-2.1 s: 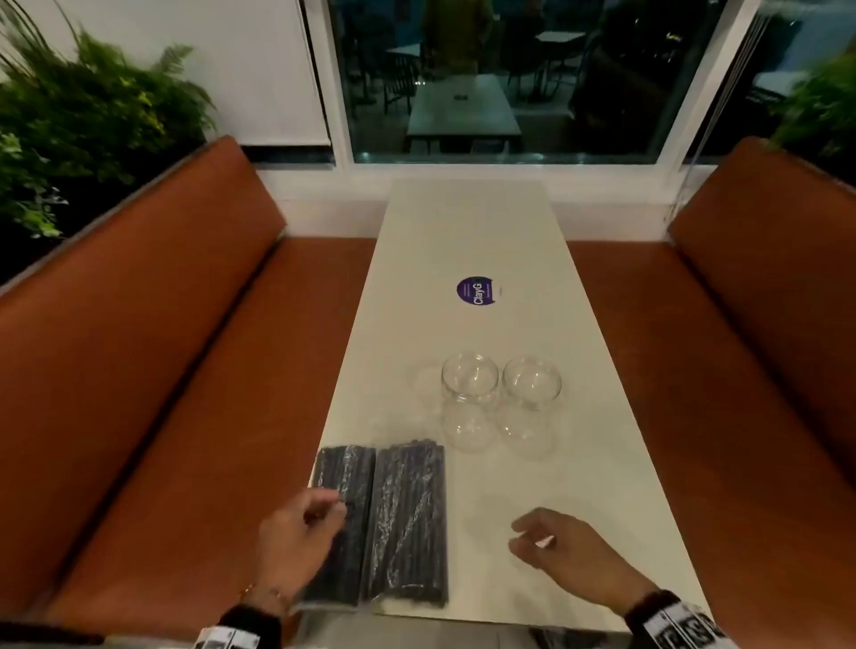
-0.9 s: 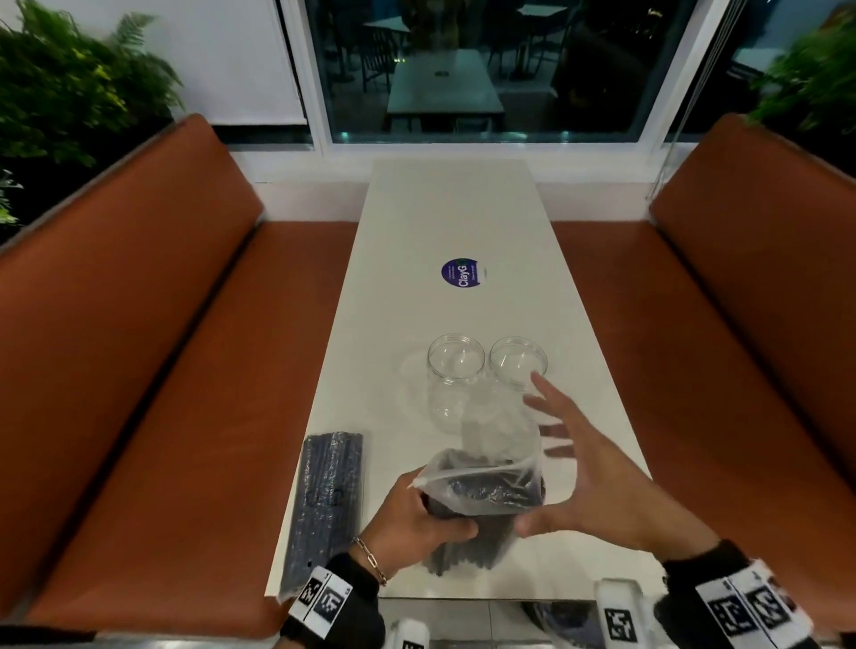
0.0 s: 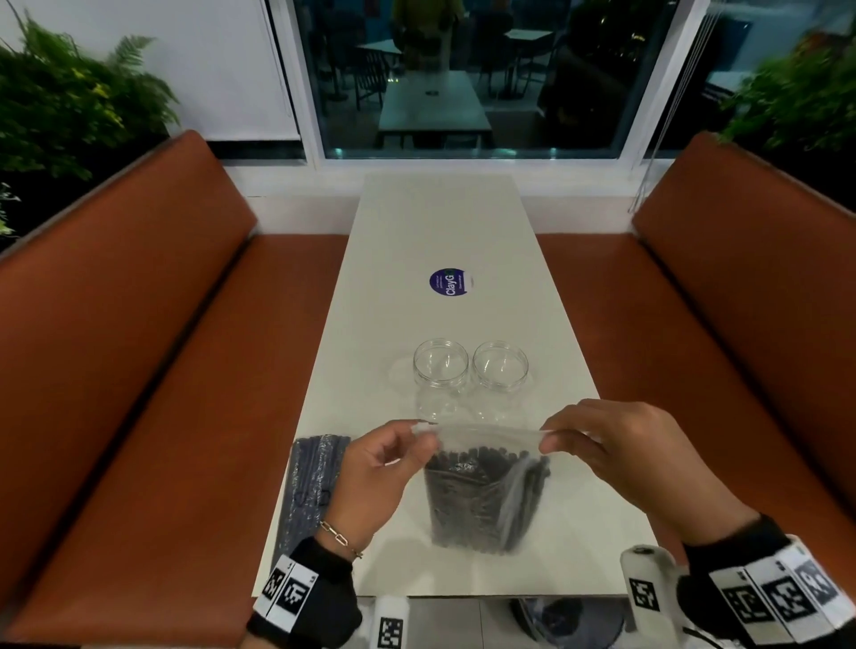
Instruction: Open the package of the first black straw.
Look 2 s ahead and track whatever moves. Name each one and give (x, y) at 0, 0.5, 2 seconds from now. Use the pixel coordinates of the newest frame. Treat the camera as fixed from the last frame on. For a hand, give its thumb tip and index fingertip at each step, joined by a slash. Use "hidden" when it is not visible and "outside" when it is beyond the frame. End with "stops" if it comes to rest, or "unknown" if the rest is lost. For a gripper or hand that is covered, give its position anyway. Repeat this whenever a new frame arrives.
left hand: (433, 444)/(435, 433) (431, 433)/(431, 421) (411, 449)/(414, 436)
right hand: (542, 444)/(545, 440) (542, 452)/(547, 406) (601, 533)/(593, 426)

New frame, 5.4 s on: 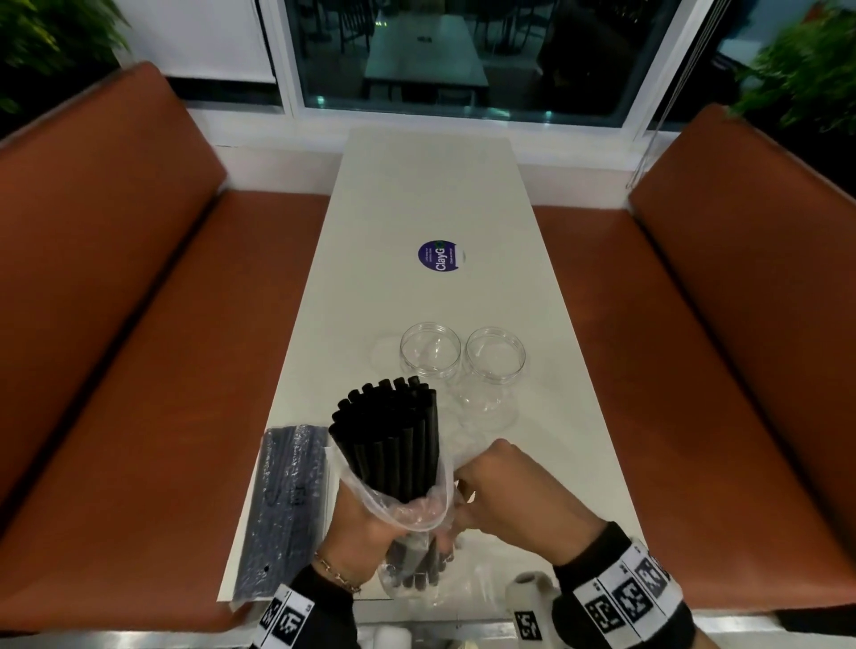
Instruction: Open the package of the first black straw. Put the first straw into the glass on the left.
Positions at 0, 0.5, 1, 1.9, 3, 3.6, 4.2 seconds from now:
bundle of thick black straws: (397, 475) (338, 465) (294, 466) (391, 416) (436, 408) (455, 425) hidden
wide clear plastic bag: (408, 525) (354, 508) (312, 527) (339, 448) (339, 343) (359, 317) (378, 315)
clear glass jar: (431, 363) (431, 363) (434, 403) hidden (454, 425) (456, 430) (468, 438)
left hand: (448, 506)/(437, 493) (363, 515)/(356, 461) (322, 520)/(304, 444) (389, 460)/(387, 435) (413, 433)/(415, 408) (448, 419)/(442, 405) (517, 411)/(532, 330)
right hand: (438, 540)/(456, 516) (446, 418)/(442, 381) (463, 410)/(439, 403) (434, 461)/(441, 342) (428, 456)/(443, 381) (423, 458)/(430, 420) (421, 459)/(431, 417)

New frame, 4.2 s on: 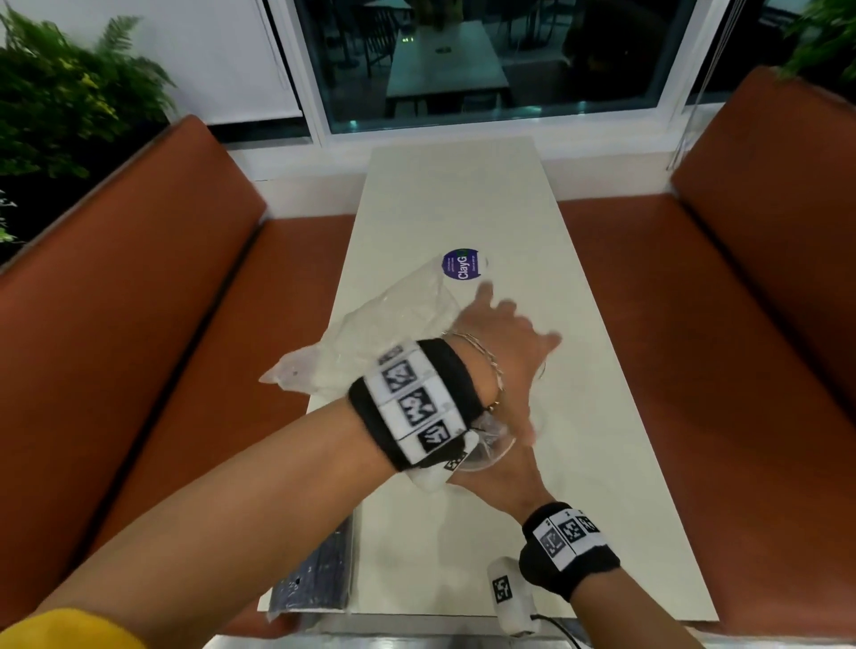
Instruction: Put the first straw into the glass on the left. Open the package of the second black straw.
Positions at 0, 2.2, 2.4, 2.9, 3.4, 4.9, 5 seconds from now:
wide clear plastic bag: (381, 335) (321, 479) (348, 487) (449, 551) (479, 560) (507, 535) (505, 532)
clear glass jar: (484, 452) (432, 399) (427, 405) stops
left hand: (524, 424)/(540, 338) (205, 472)/(285, 470) (229, 477)/(297, 467) (329, 467)/(349, 464) (387, 477)/(398, 493) (406, 521)/(400, 546) (400, 518)/(393, 535)
right hand: (437, 475)/(446, 431) (401, 423)/(457, 370) (478, 416)/(436, 447) outside/(566, 630) (580, 486)/(566, 490) (595, 579)/(593, 561) (592, 574)/(594, 560)

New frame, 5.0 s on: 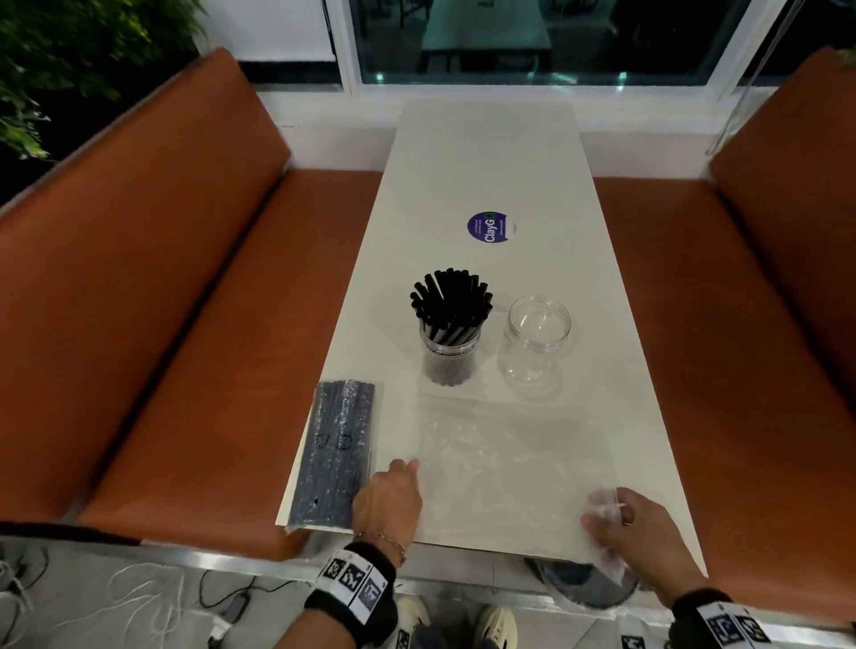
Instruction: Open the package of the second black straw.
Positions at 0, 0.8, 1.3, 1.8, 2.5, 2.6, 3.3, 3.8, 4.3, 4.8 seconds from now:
wide clear plastic bag: (515, 475) (485, 465) stops
bundle of thin black straws: (333, 454) (331, 429) (500, 411) (558, 409) (545, 412) (545, 414) (542, 429) (551, 424) (527, 401) (492, 382)
narrow clear plastic bag with recycling marks: (333, 454) (331, 426) (531, 380) (571, 380) (548, 400) (549, 408) (535, 457) (548, 451) (520, 433) (482, 396)
left hand: (414, 454)/(406, 471) (366, 458)/(323, 429) (513, 472)/(481, 405) (569, 444)/(546, 401) (560, 482)/(534, 381) (580, 467)/(540, 380) (555, 467)/(540, 430) (570, 466)/(532, 403) (546, 450)/(527, 402) (503, 429)/(484, 380)
right hand: (592, 522)/(595, 510) (455, 456)/(474, 425) (553, 319)/(533, 332) (538, 458)/(559, 377) (513, 446)/(526, 424) (515, 440)/(527, 423) (543, 496)/(571, 389) (514, 451)/(546, 382) (571, 447)/(568, 352) (514, 354)/(550, 293)

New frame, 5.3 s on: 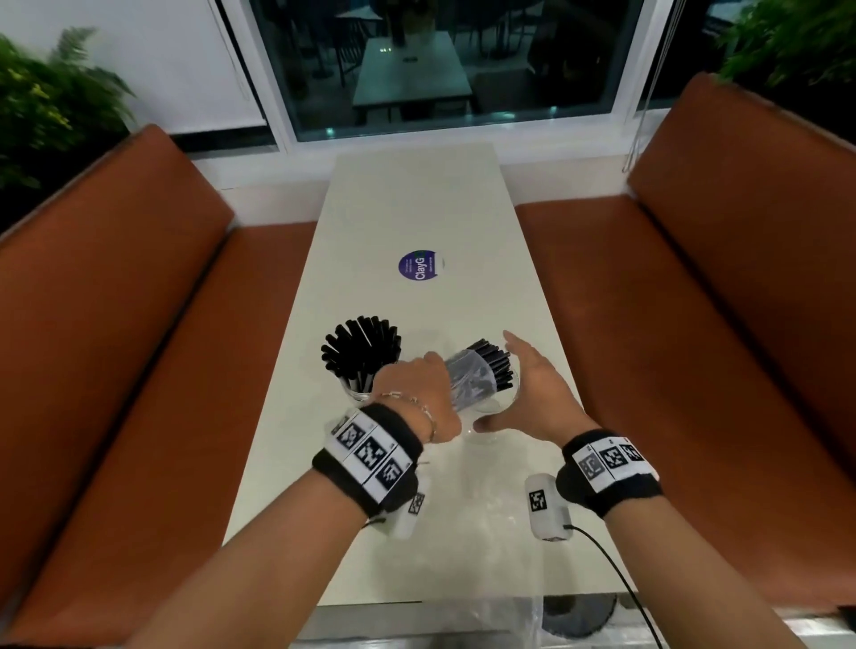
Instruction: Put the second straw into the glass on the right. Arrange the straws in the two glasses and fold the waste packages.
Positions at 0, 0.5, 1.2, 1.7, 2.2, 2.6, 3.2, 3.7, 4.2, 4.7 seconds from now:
bundle of thin black straws: (461, 379) (479, 377) (473, 365) (470, 358) (471, 363) (462, 372) (462, 355) stops
narrow clear plastic bag with recycling marks: (457, 381) (475, 379) (425, 309) (472, 323) (468, 316) (394, 217) (367, 420) (391, 490) (389, 518) (431, 495)
clear glass jar: (484, 401) (476, 400) (472, 404) (469, 407) (469, 411) (464, 406) (457, 396) stops
left hand: (440, 419)/(432, 380) (441, 401)/(435, 379) (505, 349)/(496, 321) (481, 265)/(464, 280) (479, 256)/(456, 266) (362, 124)/(351, 139) (249, 405)/(276, 395) (311, 486)/(306, 505) (317, 459)/(329, 492) (367, 451)/(363, 430)
right hand: (475, 428)/(506, 335) (456, 428)/(465, 344) (454, 418)/(473, 377) (445, 414)/(473, 361) (444, 412)/(476, 356) (438, 405)/(469, 352) (595, 340)/(495, 374) (511, 461)/(513, 466) (510, 448)/(504, 468) (550, 465)/(550, 482)

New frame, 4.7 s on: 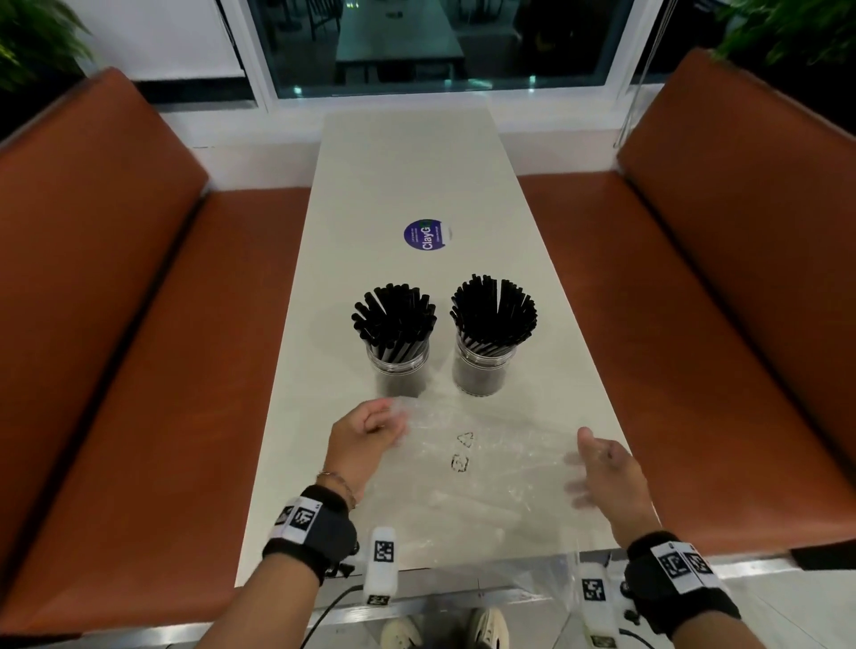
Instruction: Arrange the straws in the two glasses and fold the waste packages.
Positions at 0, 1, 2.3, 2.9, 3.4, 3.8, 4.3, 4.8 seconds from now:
bundle of thin black straws: (491, 327) (491, 327) (476, 320) (478, 325) stops
narrow clear plastic bag with recycling marks: (481, 462) (428, 435) stops
left hand: (400, 422)/(393, 401) (352, 429)/(323, 415) (518, 354)/(458, 327) (521, 356)/(462, 323) (519, 363)/(450, 330) (520, 358)/(462, 326) (513, 355)/(453, 328) (508, 355)/(446, 327)
right hand: (584, 430)/(582, 447) (514, 398)/(549, 357) (453, 303)/(461, 285) (459, 299)/(450, 287) (450, 291)/(450, 293) (451, 284)/(453, 291) (446, 290)/(449, 292) (444, 285)/(443, 286)

